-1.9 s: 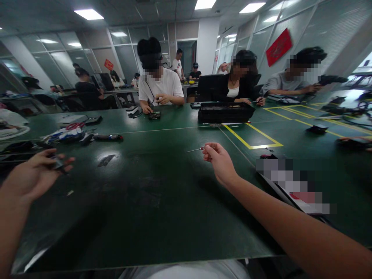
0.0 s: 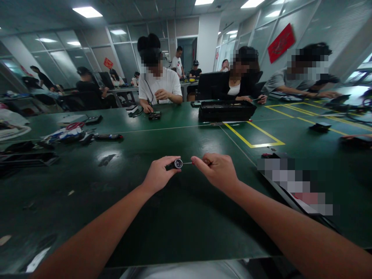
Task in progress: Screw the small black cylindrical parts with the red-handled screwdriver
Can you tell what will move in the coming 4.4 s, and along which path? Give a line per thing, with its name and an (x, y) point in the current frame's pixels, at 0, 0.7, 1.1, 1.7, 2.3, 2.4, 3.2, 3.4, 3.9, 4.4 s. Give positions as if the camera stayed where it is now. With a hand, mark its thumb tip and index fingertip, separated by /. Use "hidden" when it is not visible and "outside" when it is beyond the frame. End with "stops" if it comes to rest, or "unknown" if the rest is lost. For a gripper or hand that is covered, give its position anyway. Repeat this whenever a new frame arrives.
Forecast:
red-handled screwdriver: (195, 163) (197, 161) (197, 162) (195, 162) (202, 153) (201, 152) (202, 155) (203, 153) stops
black cylindrical part with silver rim: (176, 164) (176, 164) (177, 165) (177, 164) (177, 163) (177, 163) (177, 164) (172, 158) (183, 177) (192, 180)
small dark round insert: (178, 164) (179, 164) (180, 164) (179, 164) (179, 162) (179, 162) (199, 182) stops
left hand: (180, 169)/(181, 157) (180, 170)/(182, 158) (180, 170)/(183, 159) (180, 170)/(182, 158) (179, 168)/(181, 155) (180, 168)/(181, 156) (181, 169)/(182, 157) (178, 162)/(176, 150) (192, 181)/(191, 176) (198, 184)/(201, 181)
right hand: (192, 158)/(205, 170) (199, 155)/(194, 155) (200, 155)/(194, 153) (198, 157)/(194, 161) (208, 145)/(205, 149) (209, 145)/(204, 148) (206, 149)/(203, 152) (207, 148)/(204, 151) stops

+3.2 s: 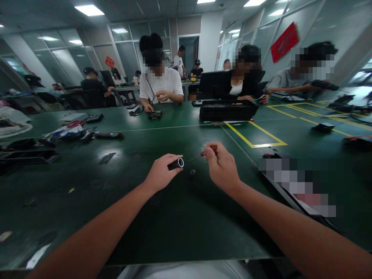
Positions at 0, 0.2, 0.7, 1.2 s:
black cylindrical part with silver rim: (178, 164) (172, 157) (183, 176) (192, 179)
small dark round insert: (192, 172) (192, 172) (192, 172) (196, 181)
left hand: (181, 169)/(183, 156) (178, 161)/(177, 149) (192, 181)/(192, 175) (198, 184)/(201, 180)

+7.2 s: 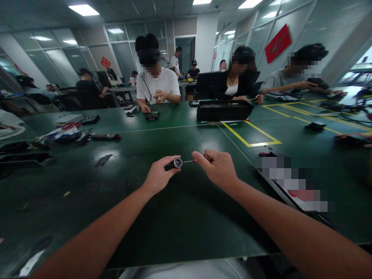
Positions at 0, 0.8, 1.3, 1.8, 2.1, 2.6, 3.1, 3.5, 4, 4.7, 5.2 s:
red-handled screwdriver: (195, 160) (194, 159) (194, 160) (199, 155) (198, 153) (193, 162) (193, 159) (194, 159) stops
right hand: (194, 154)/(204, 166) (196, 155)/(193, 158) (198, 155)/(194, 150) (202, 145)/(200, 152) (203, 146)/(199, 149) (191, 157)/(205, 170) (193, 158)/(193, 157) (192, 157)/(192, 159) (199, 149)/(197, 151) (202, 150)/(199, 152) (198, 153)/(196, 153)

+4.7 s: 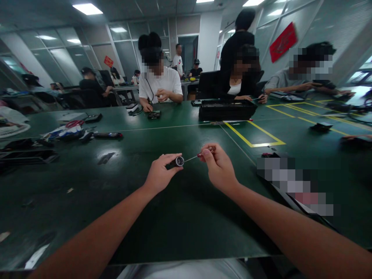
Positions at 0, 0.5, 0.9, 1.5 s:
right hand: (205, 149)/(201, 152) (201, 152)/(198, 152) (199, 150)/(199, 152) (197, 155)/(194, 156)

